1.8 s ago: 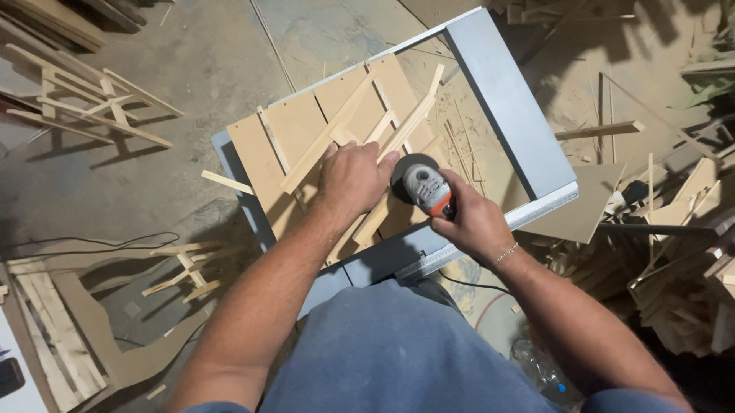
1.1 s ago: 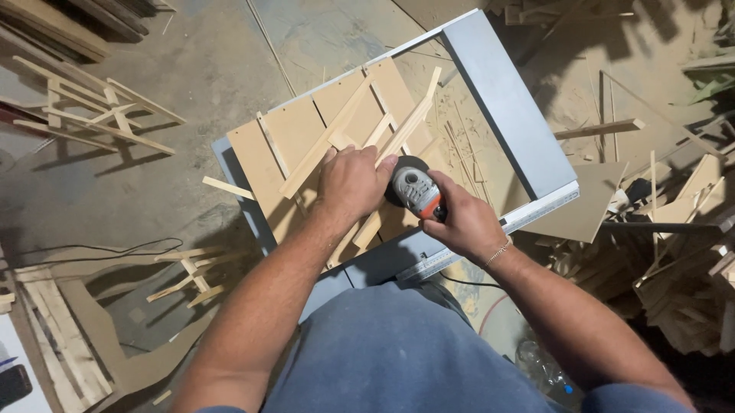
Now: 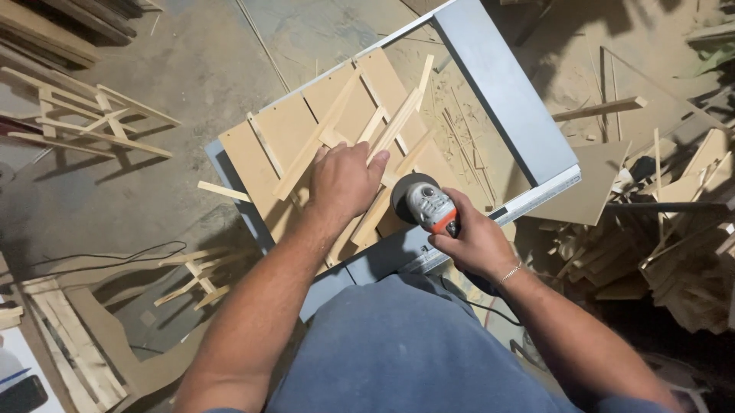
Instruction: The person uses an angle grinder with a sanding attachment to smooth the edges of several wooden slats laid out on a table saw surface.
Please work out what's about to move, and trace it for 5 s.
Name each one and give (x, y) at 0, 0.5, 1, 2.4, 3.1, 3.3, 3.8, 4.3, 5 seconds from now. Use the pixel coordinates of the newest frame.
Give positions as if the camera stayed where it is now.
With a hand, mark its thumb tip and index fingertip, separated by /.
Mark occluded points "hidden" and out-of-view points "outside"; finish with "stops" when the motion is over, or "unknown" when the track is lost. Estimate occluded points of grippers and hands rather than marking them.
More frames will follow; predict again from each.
grey and orange angle grinder: (431, 208) (423, 208) (414, 220) (470, 235) (461, 228) (459, 226) (457, 227) (469, 233) (473, 234)
wooden slat frame: (356, 158) (356, 158) (356, 159) (335, 152) (320, 133) (318, 134) (319, 133) (334, 157) (355, 179)
left hand: (385, 153)/(366, 148) (387, 156)/(367, 149) (391, 159)/(369, 150) (355, 161)/(341, 124) (351, 178)/(330, 170) (348, 173)/(337, 148) (351, 169)/(344, 142) (344, 169)/(328, 167) (359, 172)/(342, 169)
right hand: (428, 242)/(444, 190) (422, 241)/(434, 190) (422, 248)/(426, 200) (456, 265)/(481, 216) (457, 257)/(474, 211) (456, 256)/(473, 211) (452, 256)/(468, 210) (465, 263)/(482, 214) (461, 272)/(487, 213)

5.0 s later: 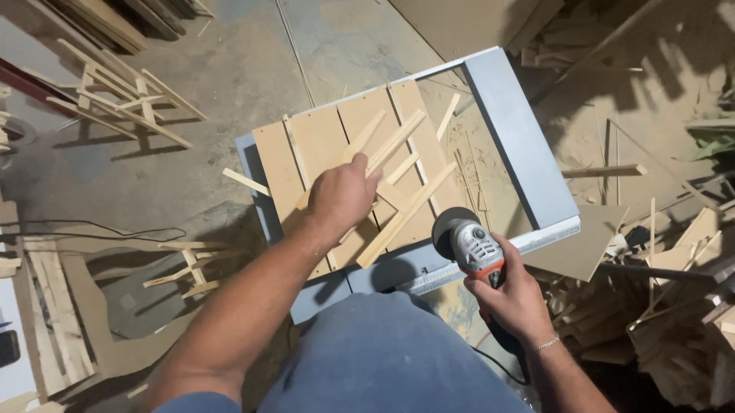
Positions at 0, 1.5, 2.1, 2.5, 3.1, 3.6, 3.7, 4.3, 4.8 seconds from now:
grey and orange angle grinder: (477, 251) (437, 250) (444, 250) (436, 249) (442, 243) (445, 236) (441, 240) (451, 232) (454, 233)
left hand: (380, 178)/(364, 173) (410, 190)/(396, 195) (410, 189)/(395, 195) (410, 189)/(395, 194) (408, 188)/(395, 193) (409, 190)/(395, 195) (409, 190)/(395, 194) (407, 190)/(394, 189) (404, 189)/(391, 183)
right hand: (462, 284)/(492, 235) (437, 284)/(449, 231) (441, 282)/(454, 229) (437, 281)/(449, 229) (438, 276)/(451, 224) (442, 269)/(456, 220) (440, 273)/(454, 222) (451, 265)/(464, 216) (451, 266)/(464, 219)

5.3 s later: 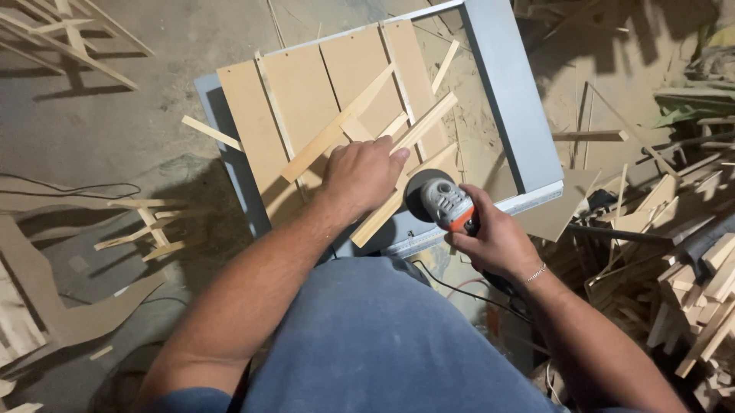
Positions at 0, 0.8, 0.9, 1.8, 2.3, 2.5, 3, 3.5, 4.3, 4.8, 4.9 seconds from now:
grey and orange angle grinder: (448, 205) (426, 202) (436, 211) (446, 201) (448, 202) (434, 185) (439, 184) (467, 218) (449, 207) (456, 206) (450, 201)
left hand: (404, 152)/(387, 144) (403, 152)/(386, 142) (403, 152)/(386, 141) (401, 151)/(382, 141) (403, 152)/(384, 142) (403, 153)/(384, 142) (401, 151)/(383, 141) (402, 155)/(386, 144) (409, 166)/(389, 151) stops
right hand: (445, 242)/(457, 188) (431, 234)/(438, 183) (439, 241)/(445, 189) (447, 232)/(456, 181) (450, 230)/(458, 181) (436, 217)/(446, 167) (441, 216)/(453, 167) (465, 252)/(480, 202) (449, 239)/(461, 191) (454, 237)/(465, 189) (450, 233)/(462, 184)

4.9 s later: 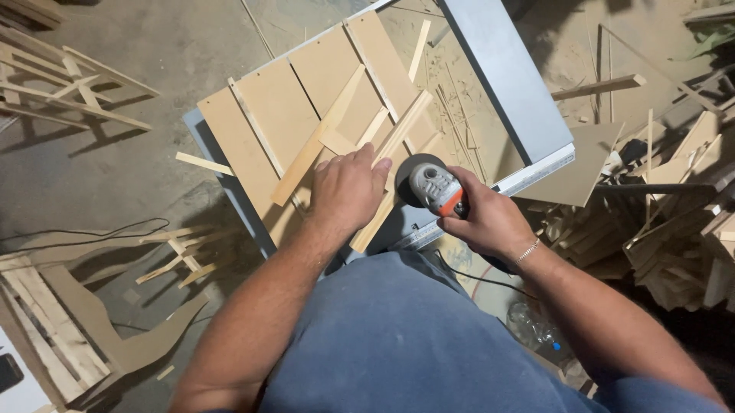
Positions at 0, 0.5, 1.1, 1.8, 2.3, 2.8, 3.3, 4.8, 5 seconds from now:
grey and orange angle grinder: (436, 190) (433, 188) (426, 194) (438, 194) (429, 200) (493, 211) (492, 220) stops
wooden slat frame: (355, 156) (356, 155) (353, 154) (353, 153) (350, 152) (345, 144) (343, 125) stops
left hand: (387, 162)/(369, 149) (386, 159)/(369, 146) (382, 156)/(366, 145) (377, 153)/(362, 142) (376, 151)/(361, 142) (354, 149)/(336, 142) (355, 146)/(341, 144) (392, 161)/(367, 183) (387, 169)/(370, 192)
right hand: (440, 224)/(448, 171) (437, 220)/(444, 168) (435, 225)/(438, 171) (441, 225)/(447, 172) (436, 232)/(440, 179) (489, 245)/(510, 191) (481, 251)/(507, 203) (474, 251)/(501, 203) (475, 252)/(502, 203)

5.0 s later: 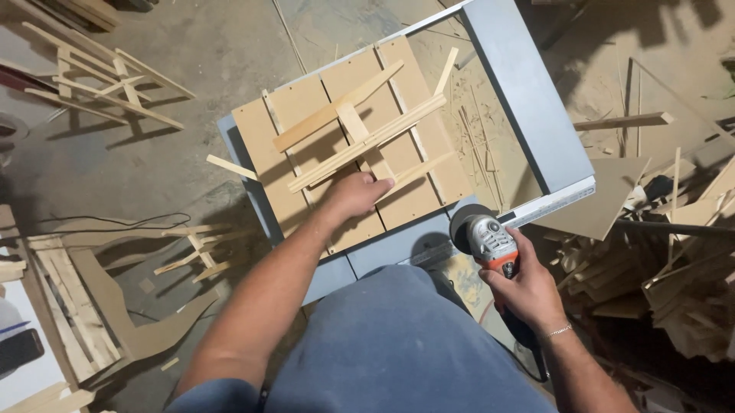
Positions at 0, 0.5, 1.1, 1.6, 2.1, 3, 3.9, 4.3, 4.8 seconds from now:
grey and orange angle grinder: (491, 245) (479, 241) (439, 233) (437, 226) (428, 220) (480, 243) (489, 244) (483, 243) (474, 239)
wooden slat frame: (364, 139) (372, 156) (372, 169) (375, 168) (374, 169) (364, 165) (365, 159) (352, 139) (359, 151)
left hand: (396, 186)/(379, 206) (393, 213)/(393, 200) (378, 208)/(382, 228) (378, 209)/(376, 239) (376, 210)/(374, 241) (398, 204)/(376, 216) (385, 203)/(370, 221) (380, 188)/(362, 165) (381, 170)/(371, 155)
right hand: (477, 274)/(509, 229) (466, 275)/(496, 226) (438, 265)/(454, 213) (434, 260)/(450, 209) (429, 253)/(443, 202) (470, 277)/(494, 227) (475, 275)/(502, 230) (469, 274)/(496, 227) (463, 275)/(491, 222)

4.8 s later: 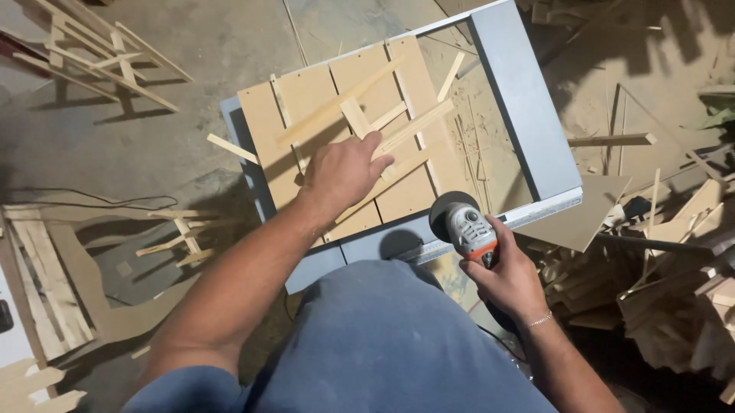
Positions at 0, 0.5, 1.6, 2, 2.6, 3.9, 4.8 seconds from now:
grey and orange angle grinder: (471, 233) (457, 230) (421, 215) (430, 225) (425, 222) (429, 218) (432, 216)
wooden slat frame: (365, 140) (367, 150) (377, 151) stops
left hand: (386, 160)/(376, 146) (380, 194)/(379, 173) (400, 157)/(384, 161) (397, 155)/(382, 163) (397, 155)/(384, 163) (399, 157)/(387, 162) (399, 157)/(386, 156)
right hand: (458, 266)/(488, 218) (446, 263)/(473, 215) (420, 248)/(436, 198) (426, 257)/(445, 208) (422, 255)/(439, 205) (424, 251)/(442, 201) (424, 248)/(443, 200)

